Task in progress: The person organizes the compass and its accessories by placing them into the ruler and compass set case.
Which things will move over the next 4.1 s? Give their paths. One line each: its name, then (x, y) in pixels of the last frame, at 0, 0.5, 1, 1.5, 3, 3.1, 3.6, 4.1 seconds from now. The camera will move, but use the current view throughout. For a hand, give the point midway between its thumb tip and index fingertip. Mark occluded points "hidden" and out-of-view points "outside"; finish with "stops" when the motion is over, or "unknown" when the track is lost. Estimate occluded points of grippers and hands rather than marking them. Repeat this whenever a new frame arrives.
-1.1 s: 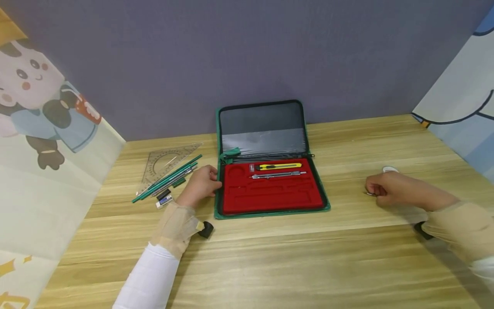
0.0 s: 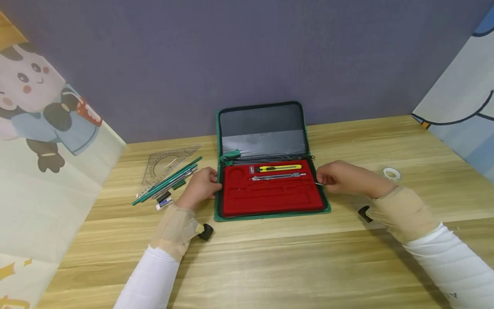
small metal compass attachment: (320, 184) (301, 186) stops
right hand: (330, 186) (310, 188) (306, 189) (306, 188) (345, 180) (351, 179) (380, 170) (392, 174)

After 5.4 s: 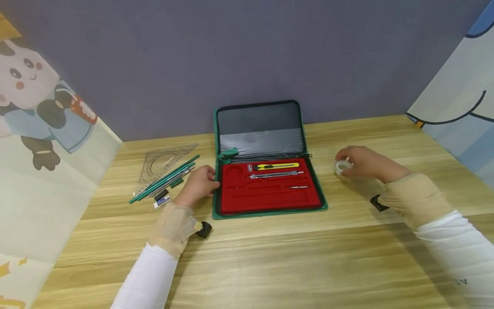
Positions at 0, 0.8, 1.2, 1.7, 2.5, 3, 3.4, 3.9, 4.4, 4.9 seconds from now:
small white tape roll: (343, 167) (312, 162) (291, 162) (270, 164) (239, 170) (233, 173) stops
right hand: (344, 167) (312, 162) (291, 162) (269, 165) (236, 171) (231, 174) stops

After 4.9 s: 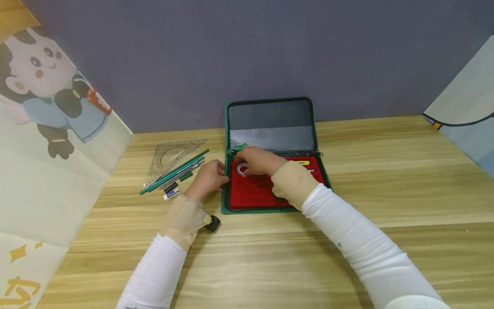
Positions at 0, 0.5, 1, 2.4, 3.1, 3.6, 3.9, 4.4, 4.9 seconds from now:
left hand: (227, 175) (227, 175) (227, 175) (227, 174) (227, 175) (227, 175) (227, 174) (222, 171) (197, 170)
right hand: (241, 170) (241, 170) (247, 170) (309, 153) (328, 166) (327, 170) stops

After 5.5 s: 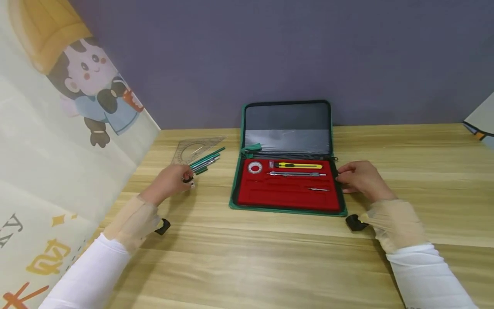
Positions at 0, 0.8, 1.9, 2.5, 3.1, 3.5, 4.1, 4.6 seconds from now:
white and blue eraser: (191, 184) (188, 186) (243, 179) (254, 182) (255, 182) (253, 181) stops
left hand: (192, 182) (186, 188) (240, 182) (253, 183) (255, 184) (250, 182) (211, 166) (202, 169)

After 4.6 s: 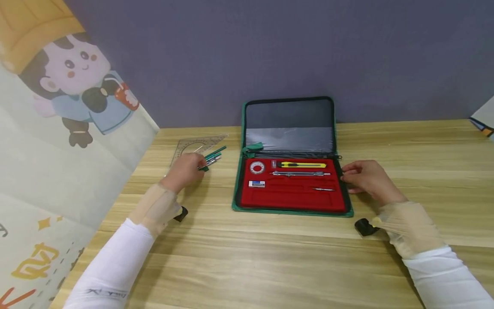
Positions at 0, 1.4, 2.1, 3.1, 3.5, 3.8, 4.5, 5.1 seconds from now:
small green lead case: (204, 168) (212, 167) (253, 175) (291, 185) (295, 184) (298, 185) stops
left hand: (203, 170) (212, 169) (255, 177) (294, 187) (297, 185) (300, 185) (303, 187) (305, 187)

